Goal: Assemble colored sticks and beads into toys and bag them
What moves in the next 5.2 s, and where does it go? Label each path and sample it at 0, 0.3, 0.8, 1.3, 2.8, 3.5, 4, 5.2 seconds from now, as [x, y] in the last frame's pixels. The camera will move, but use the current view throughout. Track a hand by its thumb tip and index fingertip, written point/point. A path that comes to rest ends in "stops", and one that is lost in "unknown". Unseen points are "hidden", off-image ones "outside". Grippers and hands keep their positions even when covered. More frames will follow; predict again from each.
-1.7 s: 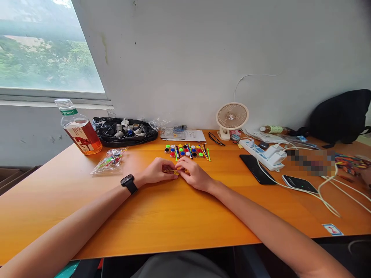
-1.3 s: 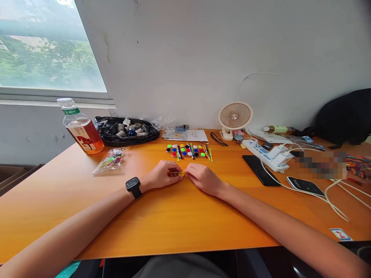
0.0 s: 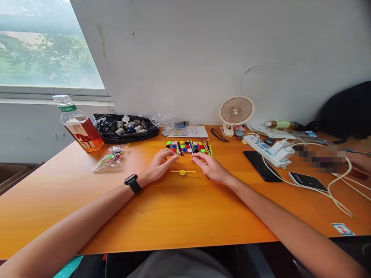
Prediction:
left hand: [178, 156]/[179, 161] [170, 151]/[172, 154] [172, 158]/[173, 158] [182, 172]/[182, 170] [175, 154]/[177, 156] [170, 158]/[177, 150] [171, 158]/[173, 152] [170, 159]/[180, 152]
right hand: [192, 159]/[190, 159] [197, 152]/[193, 161] [190, 165]/[191, 168] [184, 177]/[182, 174] [195, 153]/[193, 164] [194, 157]/[196, 167] [193, 159]/[195, 168] [192, 164]/[182, 159]

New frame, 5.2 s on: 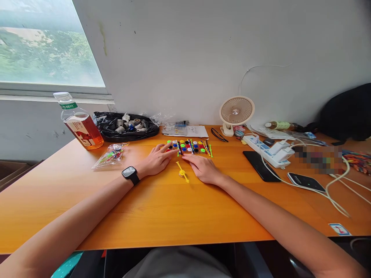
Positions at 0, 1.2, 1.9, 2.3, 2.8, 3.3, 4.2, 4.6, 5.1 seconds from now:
yellow arrow spinner toy: [182, 173] [182, 173] [182, 173] [182, 173] [189, 169] [201, 177] [201, 177] [201, 177] [204, 171]
red arrow stick: hidden hidden hidden hidden [195, 154] [191, 159] [187, 169] [186, 171] [185, 172]
red round bead: hidden hidden hidden [169, 159] [175, 165] [182, 172] stops
left hand: [170, 158]/[180, 151] [172, 158]/[176, 158] [172, 158]/[176, 159] [173, 162]/[175, 161] [186, 173]/[185, 171] [187, 181]/[192, 175] [185, 175]/[185, 174] stops
right hand: [192, 163]/[182, 158] [193, 165]/[181, 155] [190, 165]/[184, 154] [196, 164]/[184, 152] [198, 156]/[191, 151] [200, 153]/[195, 153] [193, 166]/[189, 169] [198, 166]/[192, 167] [200, 160]/[197, 162]

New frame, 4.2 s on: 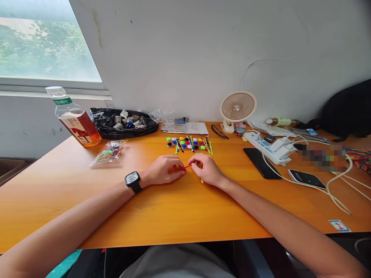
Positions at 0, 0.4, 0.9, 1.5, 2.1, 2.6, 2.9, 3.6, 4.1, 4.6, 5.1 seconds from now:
yellow arrow spinner toy: [201, 178] [201, 178] [203, 169] [211, 164] [211, 164] [211, 164] [211, 164] [206, 168] [215, 172] hidden hidden
red arrow stick: [187, 167] [186, 168] [184, 169] [185, 169] [185, 171] [185, 175] stops
left hand: [184, 172]/[184, 171] [185, 171]/[184, 173] [185, 171]/[184, 174] [185, 172]/[185, 174] [185, 173]/[184, 176] [180, 154]/[179, 158] [176, 149]/[177, 155] [167, 153]/[170, 149] [171, 156]/[174, 146] [175, 157]/[179, 143] [175, 159]/[180, 149]
right hand: [192, 163]/[188, 166] [197, 163]/[191, 164] [199, 157]/[196, 159] [189, 171]/[186, 173] [191, 172]/[189, 177] [191, 157]/[188, 159] [199, 145]/[195, 155] [197, 155]/[209, 165] [201, 158]/[209, 165] [197, 157]/[202, 164] [195, 159]/[201, 166]

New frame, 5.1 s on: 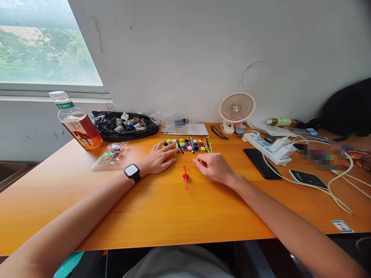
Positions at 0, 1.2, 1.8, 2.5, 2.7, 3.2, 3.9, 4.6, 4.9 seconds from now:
left hand: [175, 160]/[180, 150] [175, 161]/[183, 153] [176, 161]/[181, 156] [177, 160]/[181, 159] stops

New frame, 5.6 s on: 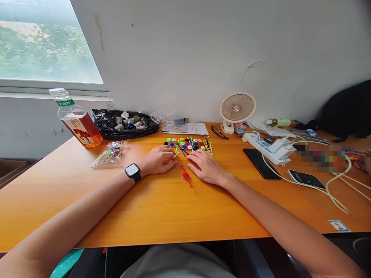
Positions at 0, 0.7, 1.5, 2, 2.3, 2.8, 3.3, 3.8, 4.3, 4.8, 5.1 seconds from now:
red arrow stick: [185, 175] [185, 175] [186, 176] [201, 168] [209, 163] stops
red round bead: [185, 176] [185, 176] [185, 177] [200, 169] [209, 164] stops
white arrow stick: [176, 155] [174, 158] [175, 159] [177, 158] [175, 159] [174, 164] [175, 169] [177, 181] [180, 179] [179, 170] [180, 173]
white round bead: hidden hidden hidden hidden hidden hidden hidden [177, 158] [180, 173] stops
left hand: [178, 162]/[176, 162] [178, 162]/[179, 159] [176, 161]/[179, 156] [176, 158]/[177, 144] [173, 152]/[172, 146] [174, 153]/[174, 146] [178, 151]/[178, 140] [179, 158]/[181, 161] [180, 168]/[183, 174] [184, 177]/[184, 176] [184, 177]/[183, 177]
right hand: [189, 165]/[186, 159] [186, 166]/[181, 158] [185, 173]/[180, 169] [205, 162]/[204, 166] [183, 174]/[177, 165] [178, 180]/[174, 168] [180, 180]/[174, 177] [183, 180]/[179, 183] [186, 181]/[185, 184] [185, 172]/[182, 174] [187, 174]/[183, 179]

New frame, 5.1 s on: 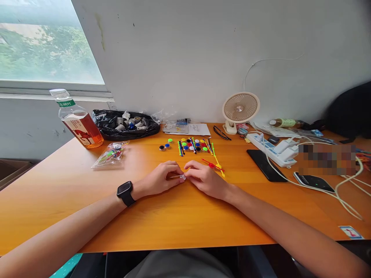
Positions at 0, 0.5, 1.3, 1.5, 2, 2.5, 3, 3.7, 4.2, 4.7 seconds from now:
black round bead: [162, 148] [162, 148] [162, 148] [162, 148] [162, 148] [168, 150] [173, 151] [173, 148] stops
left hand: [186, 179]/[185, 179] [185, 180]/[183, 180] [177, 163]/[178, 156] [172, 157]/[173, 153] [164, 159]/[164, 147] [165, 160]/[167, 152] [168, 163]/[175, 152] [169, 162]/[172, 150] [173, 150]/[168, 132] [173, 150]/[174, 136]
right hand: [189, 176]/[184, 181] [190, 180]/[185, 186] [192, 161]/[190, 164] [196, 155]/[194, 163] [196, 160]/[198, 166] [192, 167]/[192, 170] [191, 169]/[188, 169] [189, 172]/[185, 172] [184, 176]/[180, 175] [187, 174]/[181, 170]

